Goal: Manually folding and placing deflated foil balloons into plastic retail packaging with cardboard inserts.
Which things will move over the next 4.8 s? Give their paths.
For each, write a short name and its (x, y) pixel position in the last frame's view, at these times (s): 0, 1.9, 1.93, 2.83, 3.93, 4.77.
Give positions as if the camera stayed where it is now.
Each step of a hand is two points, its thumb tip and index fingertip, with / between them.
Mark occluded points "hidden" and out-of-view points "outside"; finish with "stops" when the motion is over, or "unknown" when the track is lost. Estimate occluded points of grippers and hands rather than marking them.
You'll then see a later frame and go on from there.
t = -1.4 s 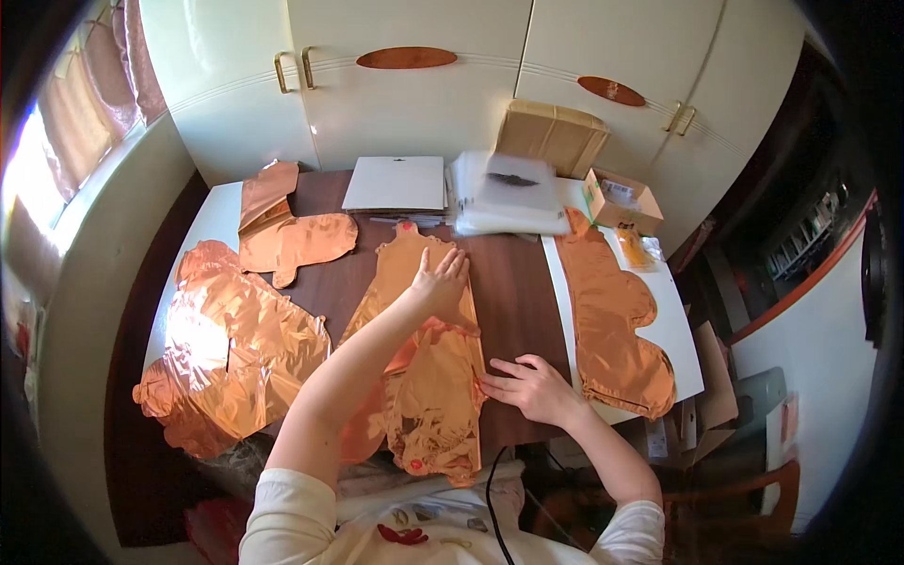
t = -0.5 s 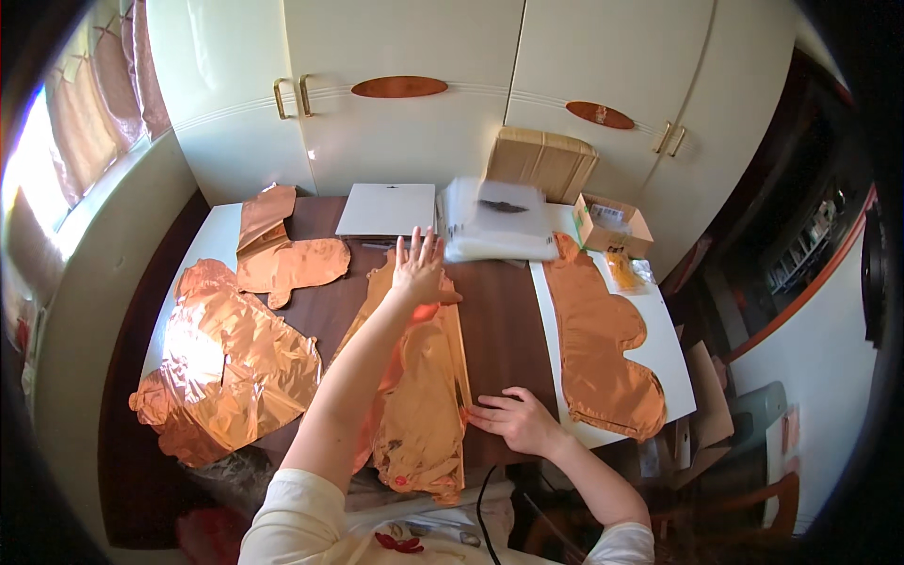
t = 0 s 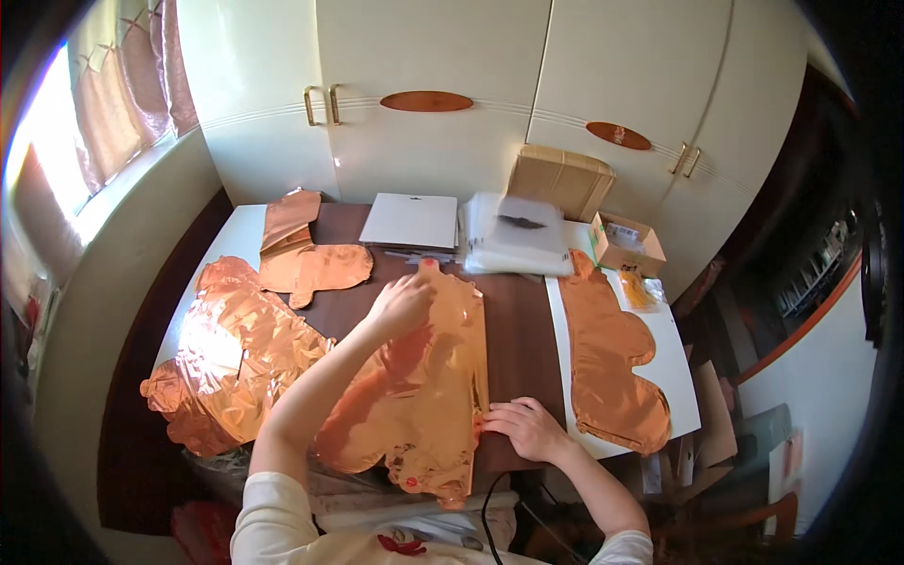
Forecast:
left hand: (427, 311)/(428, 292) (400, 397)/(400, 380) (400, 397)/(400, 380) (380, 415)/(375, 394) (461, 463)/(456, 442) (381, 352)/(363, 306)
right hand: (509, 426)/(486, 424) (446, 352)/(462, 314) (445, 354)/(461, 316) (430, 397)/(443, 352) (446, 395)/(421, 379) (447, 394)/(425, 384)

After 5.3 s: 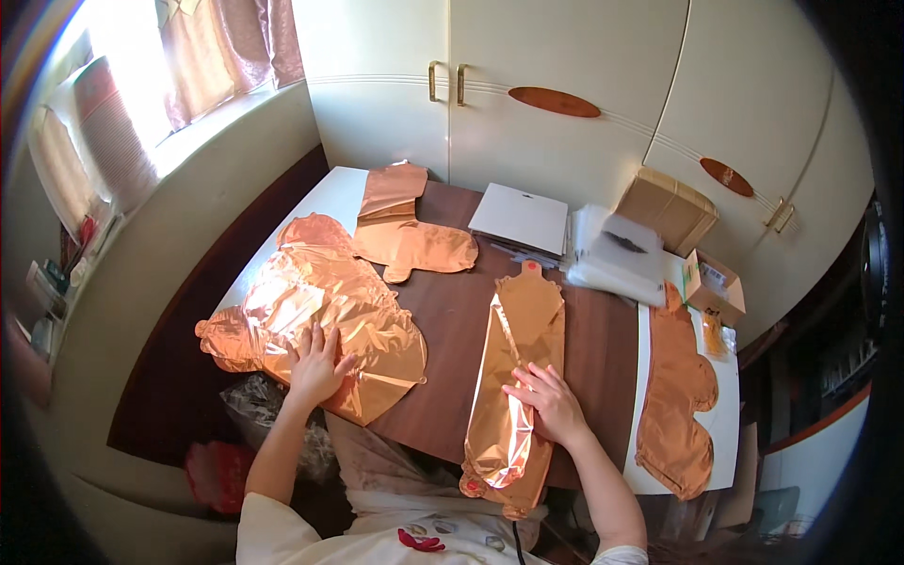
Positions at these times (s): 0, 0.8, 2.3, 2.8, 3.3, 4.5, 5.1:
wide crinkled copper foil balloon: (322, 319) (328, 309) (313, 302) (322, 299) (315, 300) stops
left hand: (354, 357)/(332, 327) (293, 331)/(275, 307) (222, 297)/(216, 298) (222, 319)/(213, 318) (326, 336)/(301, 306) (484, 377)/(497, 315) (472, 428)/(496, 356)

